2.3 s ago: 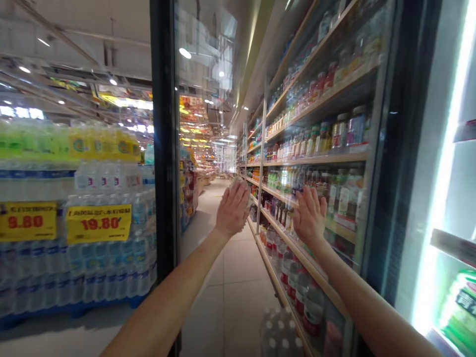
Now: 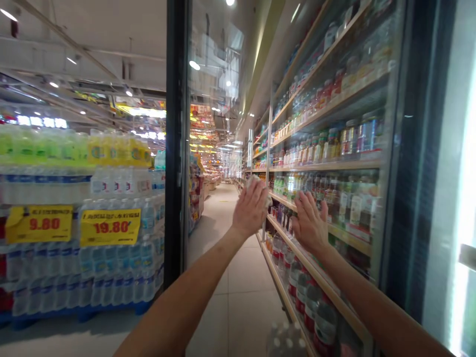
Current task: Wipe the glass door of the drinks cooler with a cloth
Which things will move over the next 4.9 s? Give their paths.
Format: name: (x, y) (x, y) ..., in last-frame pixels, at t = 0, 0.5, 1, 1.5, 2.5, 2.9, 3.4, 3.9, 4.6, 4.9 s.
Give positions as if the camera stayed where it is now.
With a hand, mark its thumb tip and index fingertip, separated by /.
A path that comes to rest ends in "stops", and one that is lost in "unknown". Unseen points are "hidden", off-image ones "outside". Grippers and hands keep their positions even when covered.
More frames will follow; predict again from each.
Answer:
white cloth: (254, 186) (271, 192) (250, 187) (275, 183) (355, 180) (288, 200) (294, 199) (315, 194) (302, 232) (296, 208)
left hand: (266, 210)/(270, 193) (278, 204)/(272, 180) (234, 213)/(230, 194) (234, 212)/(231, 194) (235, 213)/(231, 196) (235, 213)/(231, 195) (244, 215)/(242, 197) (249, 221)/(246, 202) (254, 240)/(257, 222) (255, 240)/(256, 222)
right hand: (294, 216)/(293, 198) (284, 218)/(281, 198) (251, 206)/(248, 193) (271, 203)/(272, 191) (334, 196)/(341, 180) (285, 214)/(281, 203) (291, 214)/(286, 208) (300, 213)/(298, 200) (298, 248)/(291, 233) (287, 229)/(283, 214)

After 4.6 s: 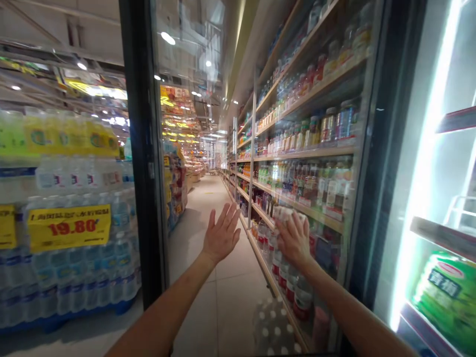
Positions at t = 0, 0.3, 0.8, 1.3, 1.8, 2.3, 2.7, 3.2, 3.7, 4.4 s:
white cloth: (284, 216) (279, 193) (281, 197) (298, 194) (312, 174) (308, 161) (270, 176) (247, 172) (234, 160) (218, 168)
left hand: (238, 228)/(240, 210) (238, 227)/(240, 210) (239, 228)/(240, 210) (239, 228)/(240, 211) (238, 226)/(238, 208) (234, 207)/(233, 188) (219, 197)/(216, 178) (213, 196)/(209, 178) (206, 185)/(194, 165) (201, 187)/(195, 168)
right hand: (280, 232)/(274, 218) (270, 215)/(266, 200) (275, 219)/(270, 206) (289, 215)/(288, 199) (300, 193)/(304, 175) (293, 179)/(298, 161) (265, 192)/(261, 175) (247, 187)/(241, 170) (233, 179)/(226, 161) (221, 184)/(210, 168)

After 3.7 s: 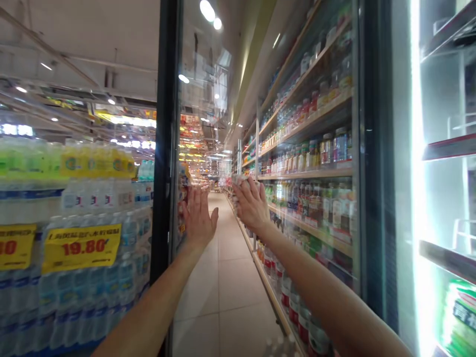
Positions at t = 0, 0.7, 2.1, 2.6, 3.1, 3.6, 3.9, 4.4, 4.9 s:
white cloth: (241, 184) (226, 192) (307, 186) (292, 203) (297, 211) (293, 219) (302, 217) (262, 242) (251, 220)
left hand: (216, 207)/(205, 190) (211, 210)/(206, 192) (252, 214)/(247, 194) (256, 228)/(249, 208) (255, 235)/(249, 215) (256, 237)/(249, 217) (255, 241)/(249, 221) (228, 254)/(224, 233) (211, 259)/(209, 239)
right hand: (240, 202)/(234, 185) (229, 206)/(219, 192) (297, 203)/(300, 188) (285, 220)/(286, 204) (289, 229)/(290, 212) (292, 233)/(290, 215) (295, 239)/(295, 221) (264, 255)/(256, 241) (250, 232)/(243, 218)

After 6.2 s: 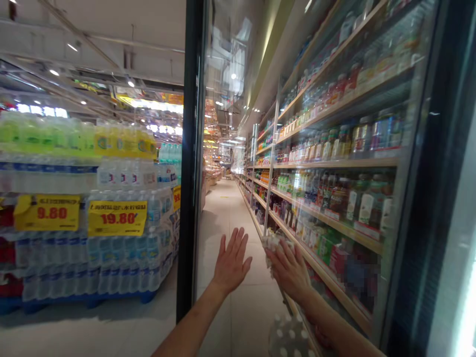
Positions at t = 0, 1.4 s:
white cloth: (274, 243) (348, 215)
left hand: (251, 256)/(248, 235) (296, 243)/(298, 221)
right hand: (272, 257)/(264, 243) (335, 235)/(337, 215)

